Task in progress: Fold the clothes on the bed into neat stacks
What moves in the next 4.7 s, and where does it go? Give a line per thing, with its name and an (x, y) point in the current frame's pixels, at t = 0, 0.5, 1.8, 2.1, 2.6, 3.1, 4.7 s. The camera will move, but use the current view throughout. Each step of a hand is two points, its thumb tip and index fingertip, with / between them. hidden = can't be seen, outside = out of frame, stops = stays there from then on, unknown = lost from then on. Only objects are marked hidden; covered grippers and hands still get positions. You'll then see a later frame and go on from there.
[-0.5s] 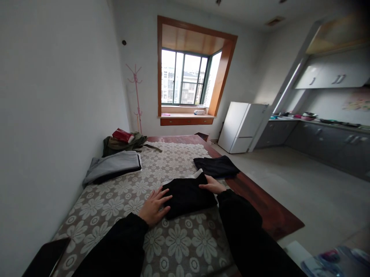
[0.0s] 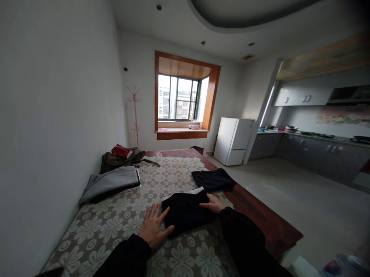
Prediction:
black garment with white trim: (186, 210) (186, 210) (201, 167) (207, 171) (211, 175) hidden (218, 177)
left hand: (173, 228)/(169, 208) (172, 229)/(168, 208) (169, 215)/(168, 209) (169, 215)/(168, 210) (170, 216)/(169, 210) (170, 215)/(169, 210) (139, 199)/(149, 196)
right hand: (201, 205)/(202, 199) (201, 206)/(200, 195) (205, 155)/(198, 145) (215, 160)/(209, 151) (223, 165)/(218, 156) unknown

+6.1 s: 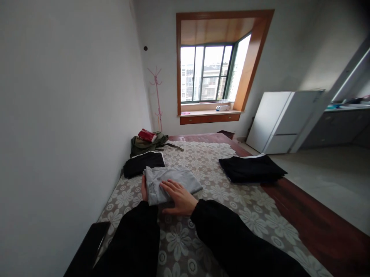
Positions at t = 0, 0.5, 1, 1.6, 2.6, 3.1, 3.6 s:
gray T-shirt: (171, 184) (172, 183) (193, 184) (182, 185) (177, 186) (184, 194) (191, 230)
left hand: (146, 174)/(162, 174) (155, 175)/(163, 178) (152, 180)/(151, 178) (138, 178)/(134, 179) (132, 180)/(132, 179) (119, 190)/(123, 188) (107, 241)/(112, 242)
right hand: (164, 210)/(161, 185) (177, 173)/(175, 175) (234, 158)/(236, 155) (220, 172)/(221, 167) (217, 170)/(212, 167) (232, 175)/(230, 173) (254, 207)/(252, 209)

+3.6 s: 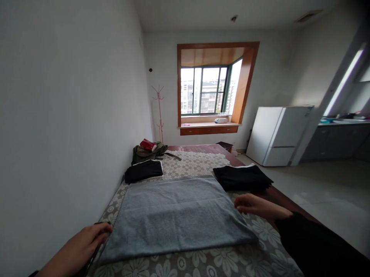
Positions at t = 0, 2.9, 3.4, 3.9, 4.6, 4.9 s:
gray T-shirt: (175, 214) (182, 245) outside outside (182, 255) (182, 250)
left hand: (109, 232)/(112, 235) (116, 231)/(111, 231) unknown
right hand: (236, 209)/(236, 211) (241, 223)/(247, 223) outside outside outside outside

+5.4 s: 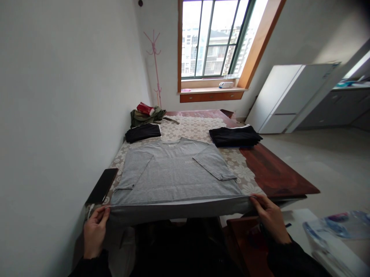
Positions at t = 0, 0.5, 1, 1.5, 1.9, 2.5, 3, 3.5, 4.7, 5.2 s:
gray T-shirt: (176, 180) (177, 179) (177, 181) (176, 180) (175, 181) (174, 183) (174, 184) (174, 185) (175, 181) (172, 193)
left hand: (110, 209)/(109, 208) (112, 209)/(108, 209) (112, 212)/(109, 213) (111, 211)/(109, 212) (110, 212)/(108, 213) (109, 205)/(108, 204) (111, 202)/(110, 202) (110, 202)/(109, 201) (109, 214)/(105, 216) unknown
right hand: (250, 200)/(250, 197) (251, 200)/(251, 197) (249, 201)/(251, 199) (248, 200)/(251, 199) (248, 200)/(252, 198) (248, 200)/(251, 198) (248, 201)/(251, 198) (248, 201)/(252, 198) (250, 202)/(252, 202) (295, 191)/(294, 193)

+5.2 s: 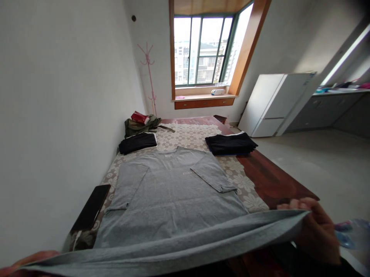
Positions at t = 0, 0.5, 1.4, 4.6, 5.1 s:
gray T-shirt: (171, 212) (172, 174) (170, 178) (164, 183) (163, 181)
right hand: (301, 208)/(299, 209) (212, 134)/(213, 135) (227, 182)/(233, 188) (209, 154)/(204, 151) (207, 169)/(205, 162)

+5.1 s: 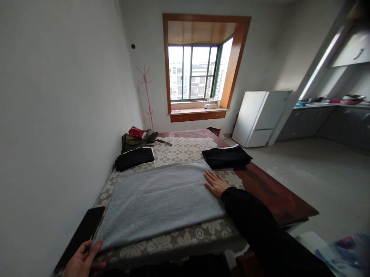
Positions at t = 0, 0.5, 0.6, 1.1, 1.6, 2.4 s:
gray T-shirt: (162, 200) (165, 200) (167, 201) (168, 210) (169, 218) (168, 191)
right hand: (206, 185)/(203, 176) (237, 216)/(230, 206) (236, 214)/(229, 208) (247, 222)/(239, 219) (254, 217)/(248, 214) (208, 169)/(207, 169)

